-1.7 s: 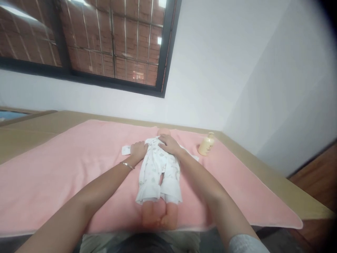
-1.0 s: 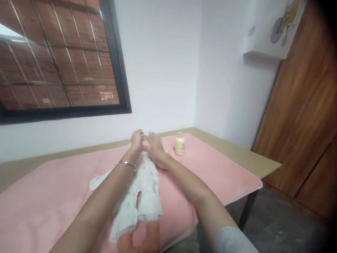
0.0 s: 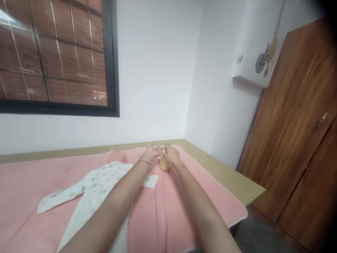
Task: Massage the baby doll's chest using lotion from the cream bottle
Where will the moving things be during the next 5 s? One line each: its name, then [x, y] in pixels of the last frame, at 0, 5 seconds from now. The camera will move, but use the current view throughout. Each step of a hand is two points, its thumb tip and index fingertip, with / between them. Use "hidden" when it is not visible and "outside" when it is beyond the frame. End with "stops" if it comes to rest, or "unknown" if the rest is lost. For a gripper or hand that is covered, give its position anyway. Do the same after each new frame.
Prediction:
right hand: [166, 151]/[165, 146] [89, 144]/[75, 130]

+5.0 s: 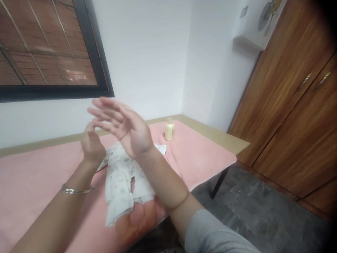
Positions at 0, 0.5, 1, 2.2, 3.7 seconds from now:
right hand: [121, 107]/[99, 98] [116, 150]/[114, 150] [113, 156]/[111, 155] [121, 151]/[120, 148] [125, 156]/[120, 151]

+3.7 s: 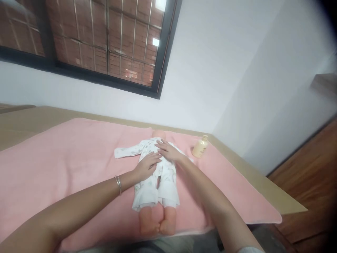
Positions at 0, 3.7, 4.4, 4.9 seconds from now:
left hand: [155, 163]/[162, 161] [157, 137]/[153, 141] [156, 138]/[154, 142] unknown
right hand: [159, 150]/[155, 145] [160, 138]/[160, 141] stops

